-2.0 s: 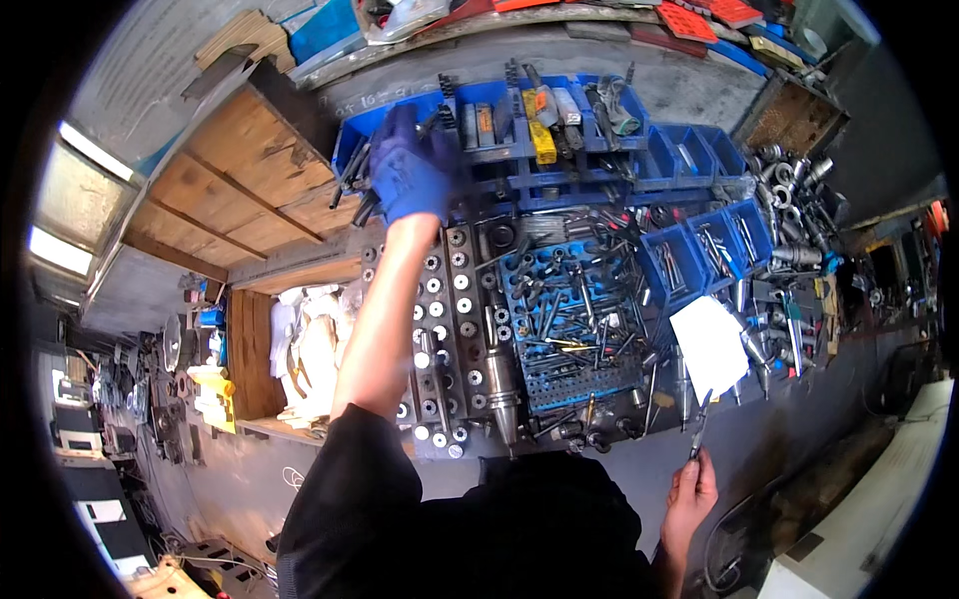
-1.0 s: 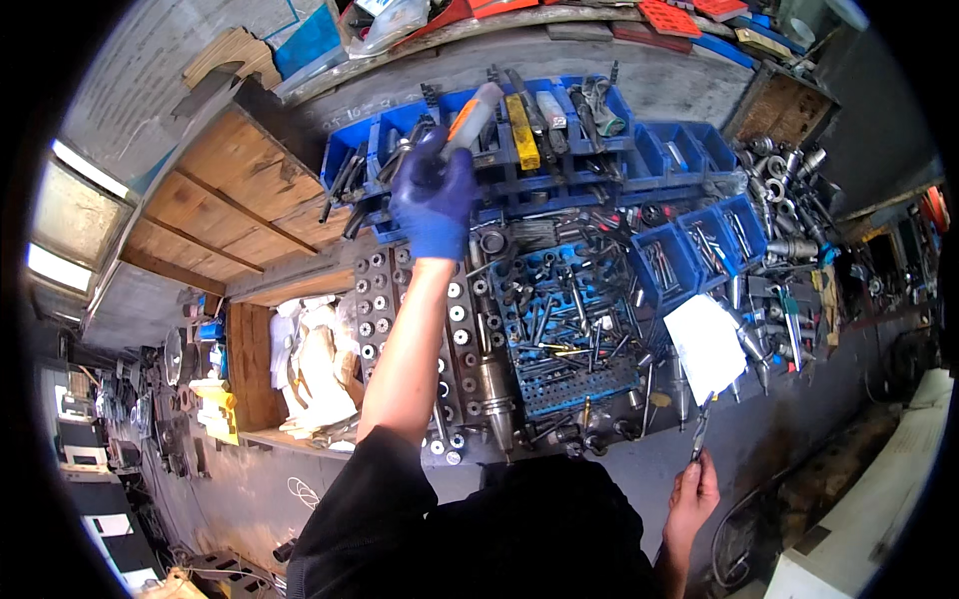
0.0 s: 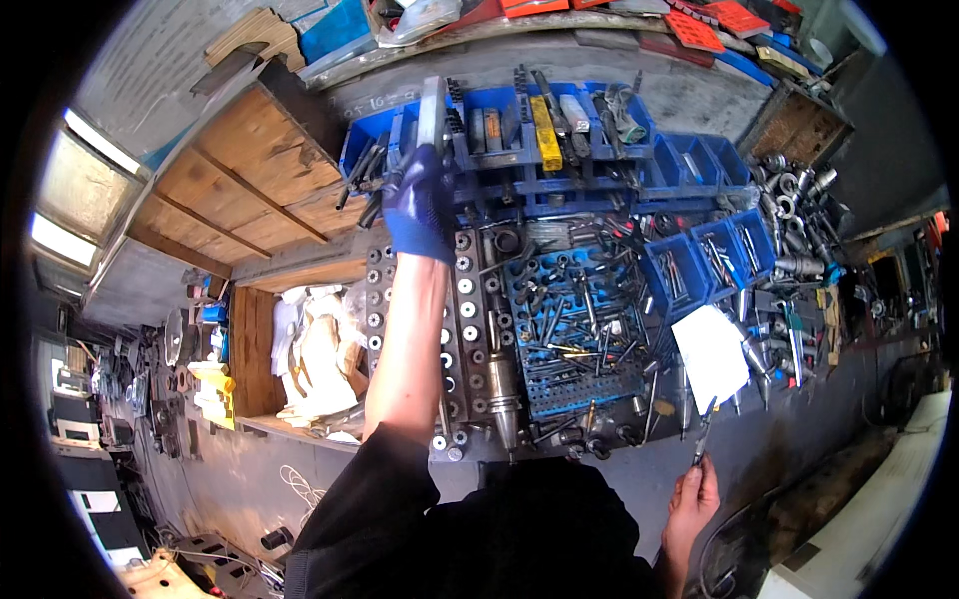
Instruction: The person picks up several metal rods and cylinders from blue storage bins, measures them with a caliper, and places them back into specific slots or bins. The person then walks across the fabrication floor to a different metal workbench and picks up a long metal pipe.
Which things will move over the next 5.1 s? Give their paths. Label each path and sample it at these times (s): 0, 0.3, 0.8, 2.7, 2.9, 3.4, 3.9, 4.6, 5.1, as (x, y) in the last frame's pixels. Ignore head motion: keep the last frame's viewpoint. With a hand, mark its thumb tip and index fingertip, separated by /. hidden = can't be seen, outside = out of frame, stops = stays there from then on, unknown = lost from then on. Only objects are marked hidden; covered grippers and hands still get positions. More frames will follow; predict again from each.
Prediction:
steel vernier caliper: (703, 437) (701, 440) (701, 441) (704, 436) (703, 437) (703, 441) (707, 448) (704, 445) (713, 457)
translucent tool case with orange label: (432, 117) (476, 110) (498, 128) stops
long yellow tool case: (545, 133) (545, 133) (544, 133) (479, 122) (479, 123) (478, 132) stops
left hand: (424, 151)/(431, 146) (481, 128)/(466, 122) (535, 149)/(546, 169) (479, 155)/(493, 158) (479, 149)/(496, 161) (518, 175)/(543, 189) (560, 143)/(572, 153) (608, 176)/(623, 200) (625, 149)/(637, 162)
right hand: (693, 471)/(697, 454) (693, 472)/(697, 457) (693, 473)/(698, 457) (695, 468)/(700, 453) (695, 471)/(699, 453) (694, 471)/(700, 456) (697, 478)/(703, 463) (695, 475)/(701, 458) (703, 487)/(708, 472)

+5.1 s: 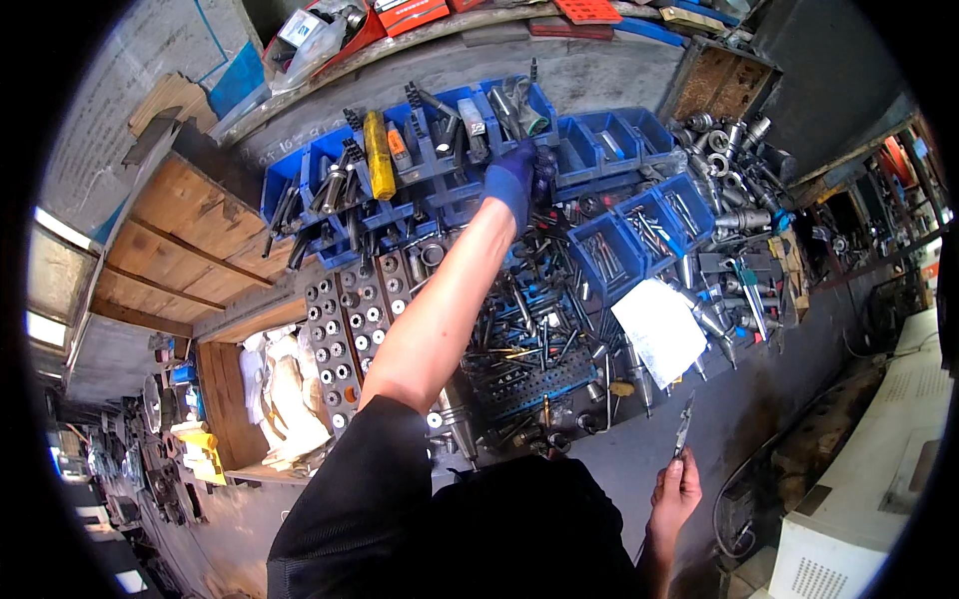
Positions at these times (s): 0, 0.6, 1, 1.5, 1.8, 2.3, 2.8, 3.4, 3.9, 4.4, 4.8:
steel vernier caliper: (682, 431) (668, 405) (663, 398) (665, 399) (664, 398) (663, 400) (662, 400) (664, 401) (668, 409) stops
thick insert drill with flanged steel shank: (508, 120) (412, 261) (350, 309) (349, 324) (346, 328) (401, 306) (383, 307) (311, 229) (262, 204) hidden hidden
left hand: (531, 141)/(545, 152) (475, 316)/(474, 254) (404, 369)/(432, 282) (384, 390)/(443, 302) (383, 391)/(443, 312) (441, 354)/(418, 300) (424, 346)/(391, 294) (346, 252)/(335, 235) (278, 189)/(264, 186) (315, 182)/(301, 178) (515, 139)/(496, 102)
right hand: (676, 464)/(681, 447) (665, 441)/(668, 424) (663, 433)/(666, 414) (665, 433)/(667, 415) (664, 435)/(666, 416) (661, 437)/(664, 419) (661, 437)/(664, 418) (663, 438)/(665, 420) stops

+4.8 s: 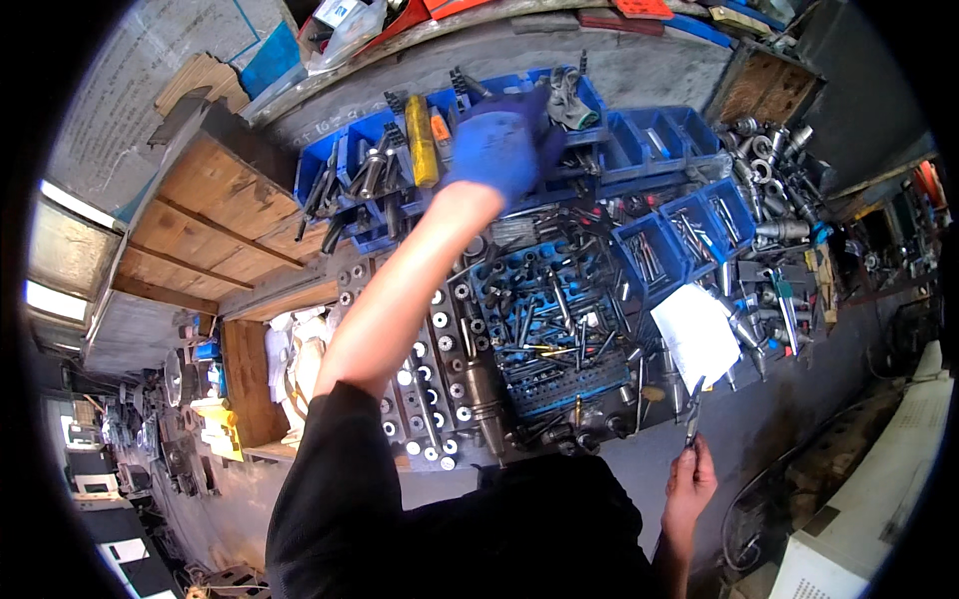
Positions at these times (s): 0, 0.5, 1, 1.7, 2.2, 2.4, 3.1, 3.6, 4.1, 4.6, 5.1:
steel vernier caliper: (692, 421) (712, 444) (693, 420) (671, 357) (670, 338) (677, 332) (680, 326) (691, 332) (694, 321) (689, 308) (691, 314)
crumpled grey work glove: (569, 99) (521, 55) (347, 142) stops
left hand: (561, 132)/(541, 92) (514, 53)/(505, 42) (351, 162)/(341, 138) (599, 291)/(606, 261) (603, 227)/(593, 200) (609, 222)/(596, 192) (590, 191)/(570, 188) (580, 148)/(591, 157) (572, 154)/(581, 159) (576, 146)/(584, 153) (570, 153)/(583, 160)
right hand: (687, 452)/(691, 434) (702, 472)/(705, 458) (688, 454)/(693, 435) (679, 387)/(675, 373) (685, 360)/(677, 345) (690, 352)/(679, 341) (690, 341)/(679, 335) (701, 346)/(692, 339) (703, 338)/(691, 333) (700, 325)/(688, 321) (700, 329)/(689, 323)

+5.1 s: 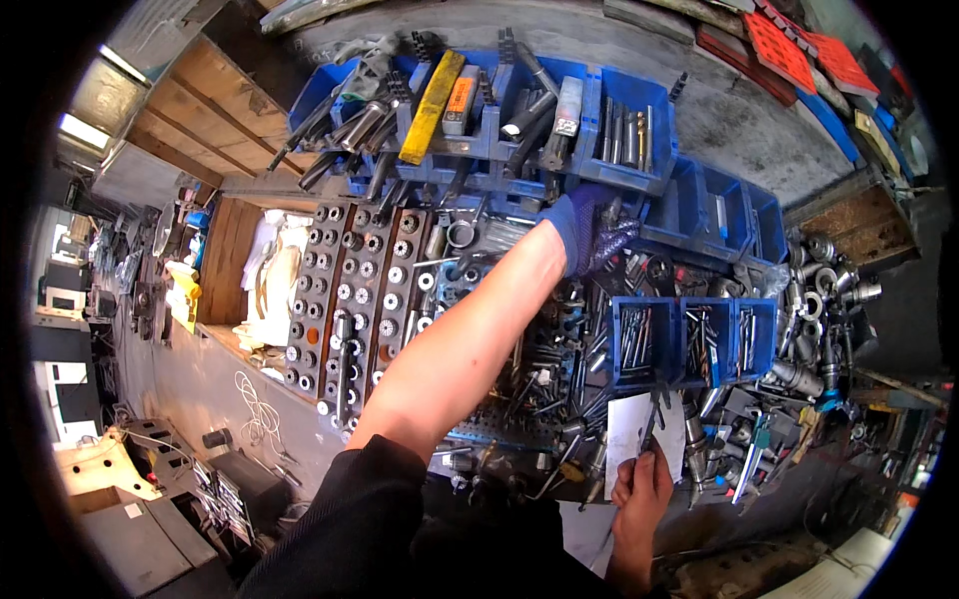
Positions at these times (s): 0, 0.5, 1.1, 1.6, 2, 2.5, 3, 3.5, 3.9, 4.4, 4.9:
steel vernier caliper: (650, 430) (644, 435) (641, 428) (627, 432) (632, 434) (648, 442) (647, 439) (645, 437) (640, 438) (631, 431) (697, 426)
straight polished steel rod: hidden hidden (576, 236) (556, 293) (579, 261) (609, 136) stops
long steel rod with milling head: hidden (622, 224) (601, 236) (594, 272) (613, 241) (625, 137) (624, 139) (624, 139) (625, 169) (631, 301) (583, 406)
steel rod with tapered shank: (611, 213) (615, 229) (619, 255) (616, 309) (643, 272) (646, 145) (654, 164) stops
left hand: (618, 187)/(629, 201) (621, 191)/(626, 199) (599, 259)/(613, 275) (576, 337)/(598, 341) (602, 307)/(624, 315) (642, 167)/(649, 180) (617, 184)/(627, 192) (623, 165)/(631, 178) (613, 214)/(622, 230) (559, 394)/(582, 393) (495, 484)/(515, 496)
right hand: (649, 453)/(644, 435) (642, 461)/(637, 441) (639, 458)/(633, 439) (628, 460)/(624, 438) (632, 465)/(626, 443) (644, 476)/(640, 454) (645, 473)/(639, 451) (643, 469)/(638, 448) (640, 467)/(635, 446) (630, 467)/(628, 444) (664, 469)/(662, 421)

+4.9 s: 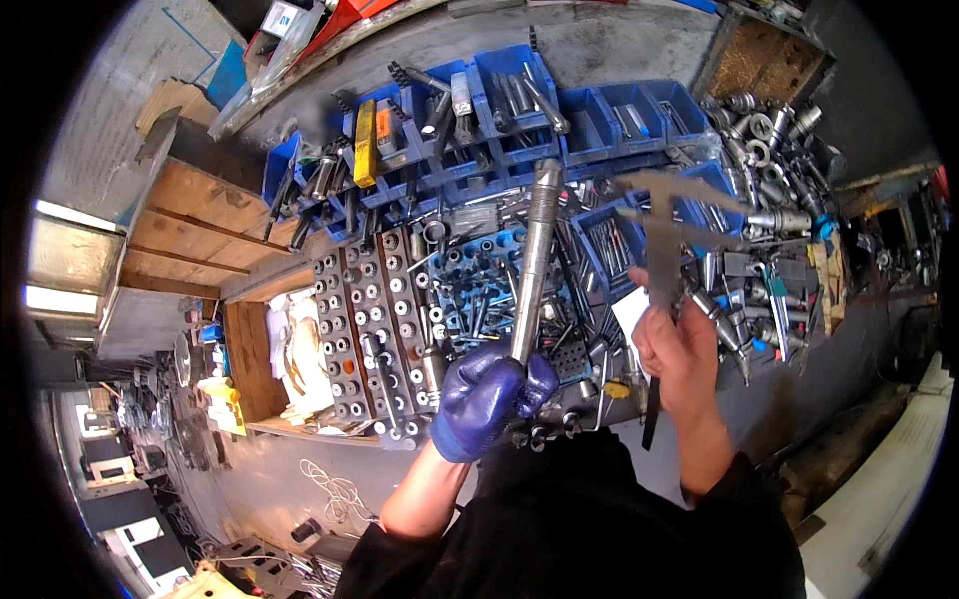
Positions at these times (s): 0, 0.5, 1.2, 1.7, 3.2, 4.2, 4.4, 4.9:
steel vernier caliper: (662, 262) (559, 280) (562, 288) (562, 292) (580, 353) (594, 366) (584, 377) (568, 359)
long steel rod with milling head: (535, 262) (488, 300) (482, 317) (485, 308) (441, 375) (425, 382) (327, 382) (359, 394)
left hand: (511, 369)/(538, 383) (501, 411)/(523, 409) (518, 417)/(535, 416) (527, 409)/(539, 396) (391, 408)/(412, 330) (368, 390)/(398, 336) (286, 368)/(303, 349) (367, 388)/(354, 377)
right hand: (652, 307)/(635, 276) (516, 364)/(512, 365) (517, 378)/(508, 371) (514, 383)/(515, 370) (551, 402)/(546, 386) (533, 429)/(535, 409) (539, 414)/(539, 401) (543, 390)/(537, 389)

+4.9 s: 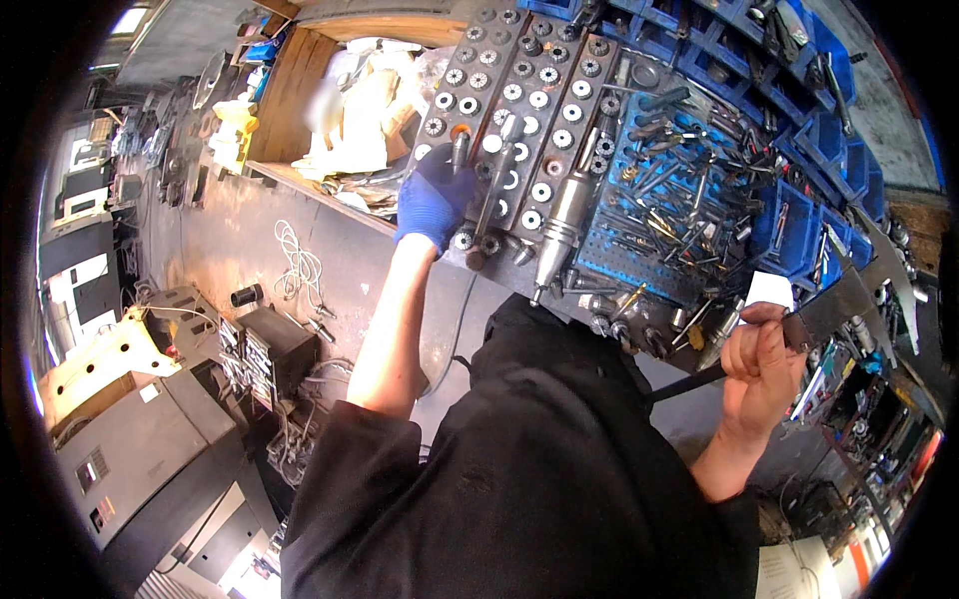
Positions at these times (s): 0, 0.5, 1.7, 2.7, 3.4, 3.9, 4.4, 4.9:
steel vernier caliper: (817, 317) (817, 319) (821, 318) (830, 290) (831, 300) (828, 307) (824, 309) (834, 307)
long steel rod with milling head: (456, 172) (491, 176) (491, 165) stops
steel rod with tapered shank: (836, 93) (836, 93) (836, 93) (856, 115) (864, 123) (863, 117) (827, 95) (831, 86)
left hand: (469, 170)/(454, 150) (501, 165)/(481, 151) (839, 112)/(830, 139) (856, 183)/(857, 159) (855, 192)/(846, 161) (853, 195)/(844, 162) (828, 146)/(818, 150) (841, 122)/(836, 119)
right hand: (777, 325)/(748, 313) (779, 321)/(752, 314) (805, 317)/(782, 314) (815, 290)/(793, 288) (813, 303)/(789, 301) (807, 308)/(782, 304) (805, 311)/(780, 306) (814, 306)/(793, 306)

